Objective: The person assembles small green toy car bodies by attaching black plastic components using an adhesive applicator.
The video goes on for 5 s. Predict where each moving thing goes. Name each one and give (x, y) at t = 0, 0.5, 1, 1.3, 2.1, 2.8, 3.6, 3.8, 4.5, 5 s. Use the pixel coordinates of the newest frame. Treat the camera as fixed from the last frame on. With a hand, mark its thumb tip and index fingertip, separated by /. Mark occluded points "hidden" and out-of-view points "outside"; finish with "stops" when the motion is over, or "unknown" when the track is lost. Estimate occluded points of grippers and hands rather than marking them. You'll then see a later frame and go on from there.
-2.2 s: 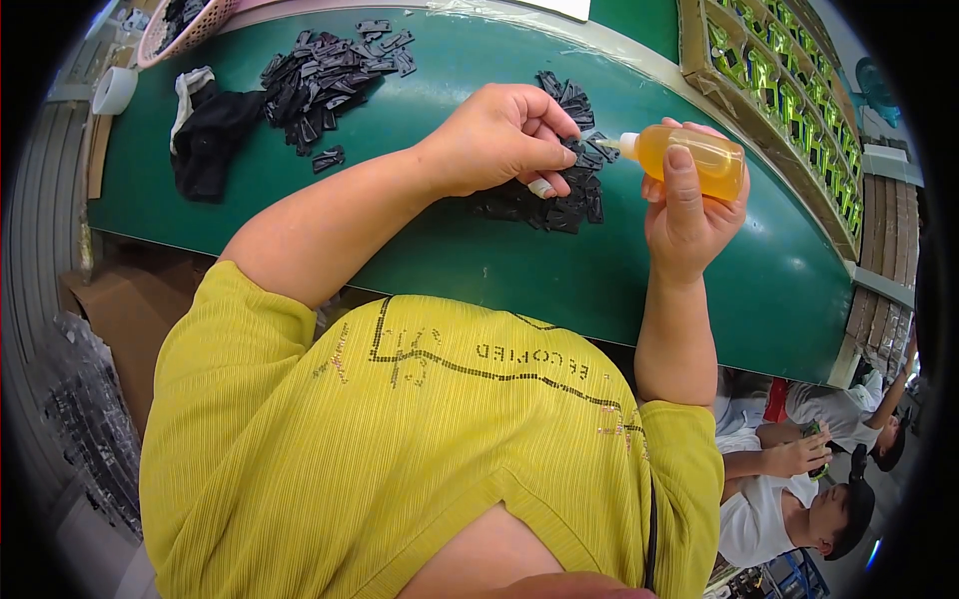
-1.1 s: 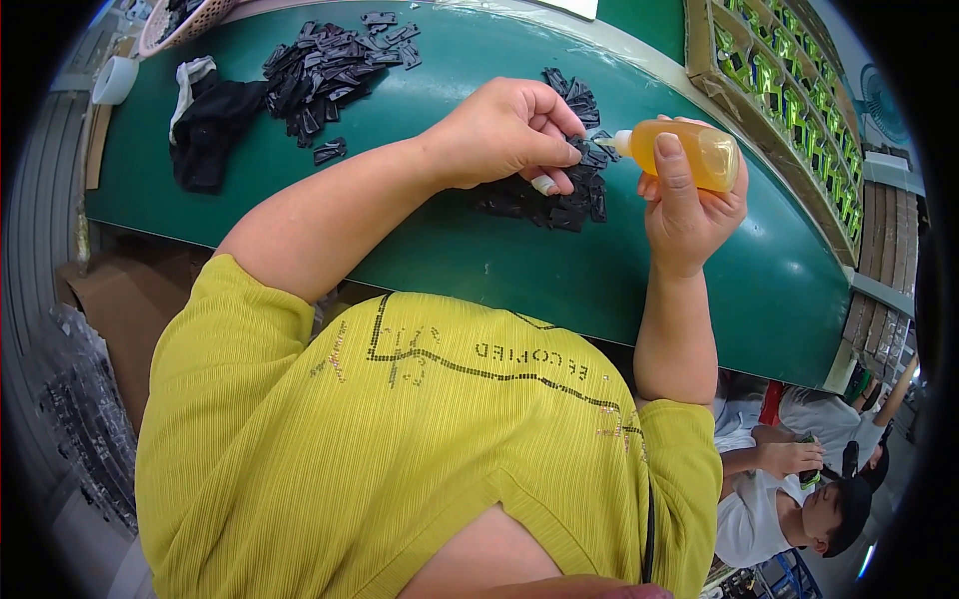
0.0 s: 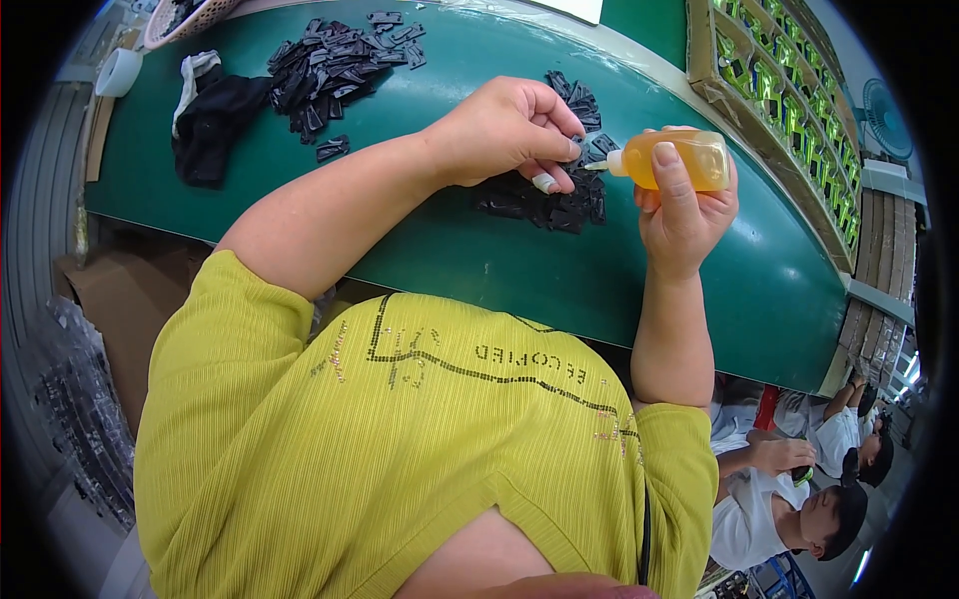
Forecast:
squeeze bottle of amber glue: (673, 160) (733, 162) (790, 189) (792, 193) (689, 274) (686, 270) (678, 277) (671, 275) (742, 292) (738, 289)
small black plastic part: (578, 151) (588, 160) (696, 232) (704, 326) stops
small black plastic part: hidden hidden hidden (635, 170) (607, 268) (604, 269) (607, 274) (604, 273) (683, 205) (689, 283)
left hand: (578, 150)/(579, 137) (577, 149)/(578, 137) (666, 180)/(663, 159) (598, 144)/(595, 119) (592, 248)/(594, 234) (591, 253)/(593, 235) (596, 249)/(595, 232) (593, 247)/(593, 231) (656, 174)/(656, 162) (566, 98)/(555, 75)
right hand: (659, 149)/(671, 136) (733, 152)/(732, 143) (805, 186)/(801, 185) (805, 187)/(802, 184) (688, 263)/(704, 249) (681, 255)/(699, 245) (669, 270)/(689, 249) (661, 266)/(682, 246) (758, 297)/(749, 271) (755, 293)/(744, 266)

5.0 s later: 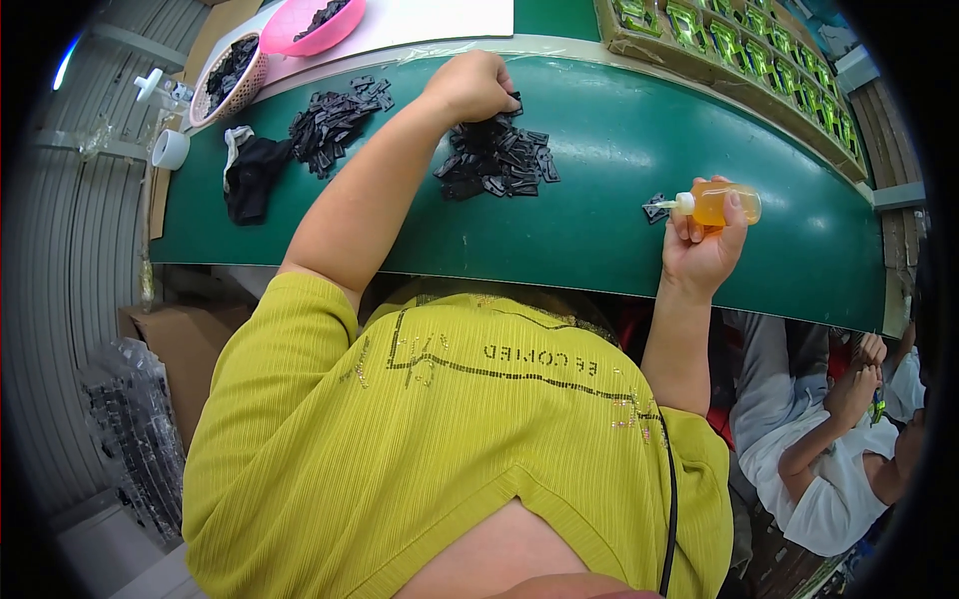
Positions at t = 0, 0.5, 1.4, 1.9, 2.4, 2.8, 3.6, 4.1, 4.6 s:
squeeze bottle of amber glue: (721, 204) (707, 231) (670, 237) (675, 240) (666, 238) (726, 233) (750, 260) (749, 256) (725, 236)
small black plastic part: (512, 102) (587, 224) (591, 235) (591, 235) (589, 234) (588, 234) (682, 217) stops
small black plastic part: hidden hidden hidden hidden hidden hidden hidden (512, 90) (588, 203)
left hand: (513, 102)/(502, 89) (590, 225)/(594, 211) (590, 241)/(592, 229) (588, 235)/(591, 224) unknown
right hand: (737, 198)/(719, 181) (714, 222)/(708, 201) (660, 225)/(682, 211) (671, 234)/(682, 214) (654, 231)/(668, 211) (728, 228)/(722, 209) (763, 257)/(752, 236) (760, 251)/(751, 233) (740, 232)/(724, 210)

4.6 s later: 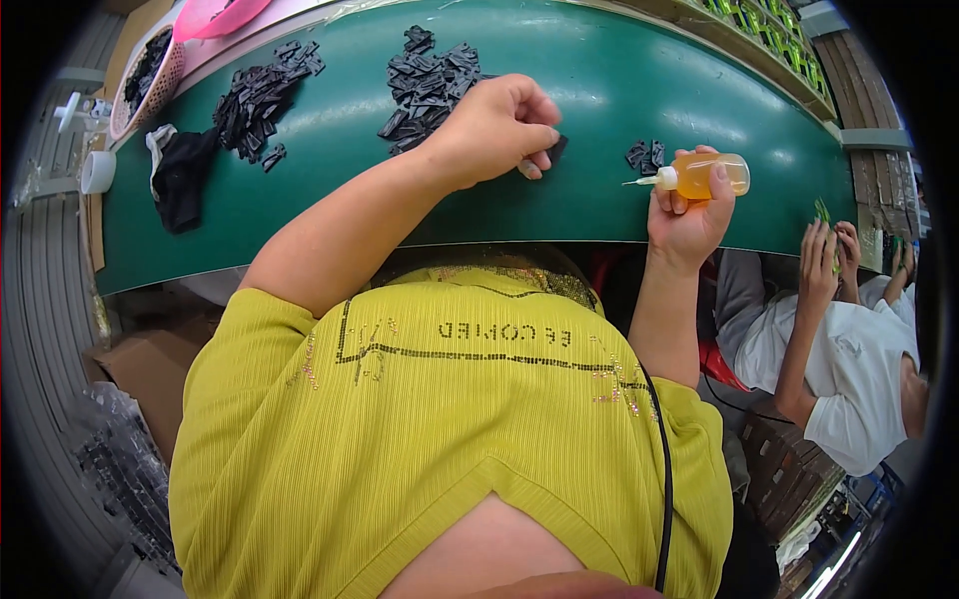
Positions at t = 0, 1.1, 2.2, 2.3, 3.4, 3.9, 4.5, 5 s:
squeeze bottle of amber glue: (706, 175) (622, 136) (664, 164) (664, 165) (659, 172) (650, 170) (726, 186) (719, 179)
small black plastic part: (556, 148) hidden (561, 167) (561, 168) (561, 167) (560, 168) (657, 164) (657, 164)
left hand: (558, 133)/(549, 129) (571, 148)/(565, 142) (564, 170)/(565, 157) (564, 170)/(565, 157) (565, 163)/(563, 155) (561, 164)/(561, 157) (612, 165)/(611, 134) (476, 60)/(460, 46)
right hand: (722, 172)/(702, 148) (655, 122)/(611, 110) (656, 150)/(673, 133) (655, 150)/(672, 133) (655, 163)/(666, 140) (645, 164)/(651, 142) (748, 181)/(727, 166) (738, 171)/(717, 154)

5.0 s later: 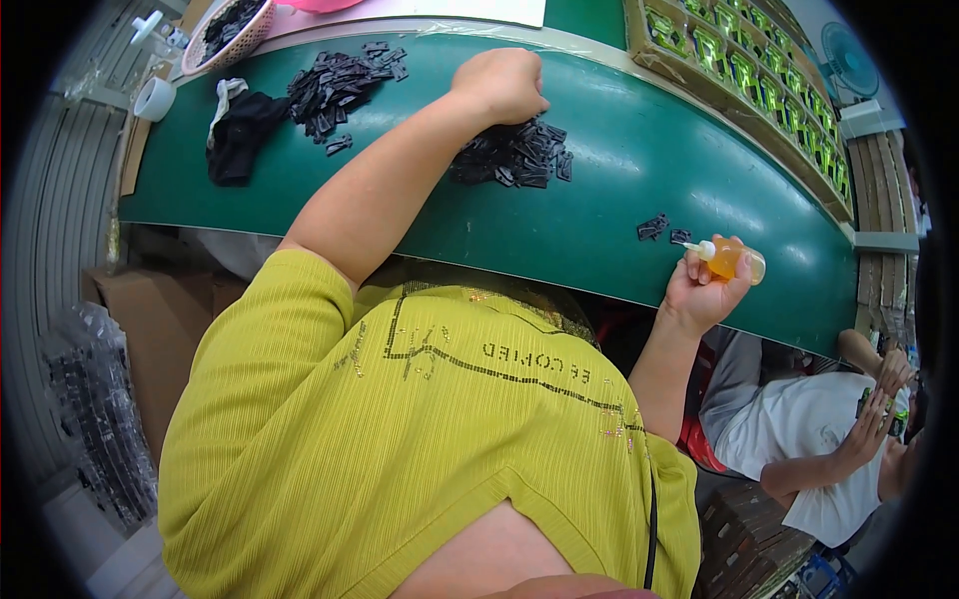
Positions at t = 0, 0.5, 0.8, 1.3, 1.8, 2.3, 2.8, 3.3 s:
squeeze bottle of amber glue: (731, 261) (733, 258) (725, 262) (686, 257) (679, 253) (682, 261) (675, 258) (750, 282)
small black plastic part: hidden (562, 133) (609, 217) (596, 243) (596, 242) (595, 242) (594, 241) (606, 227)
left hand: (542, 107)/(530, 91) (561, 132)/(552, 115) (608, 215)/(612, 202) (599, 241)/(601, 232) (600, 242)/(600, 233) (601, 237)/(600, 229) (600, 236)/(599, 228) (612, 226)/(615, 216)
right hand: (750, 256)/(734, 238) (748, 257)/(734, 238) (740, 261)/(726, 238) (686, 247)/(699, 234) (678, 242)/(691, 232) (687, 255)/(696, 238) (669, 254)/(682, 233) (761, 280)/(751, 260)

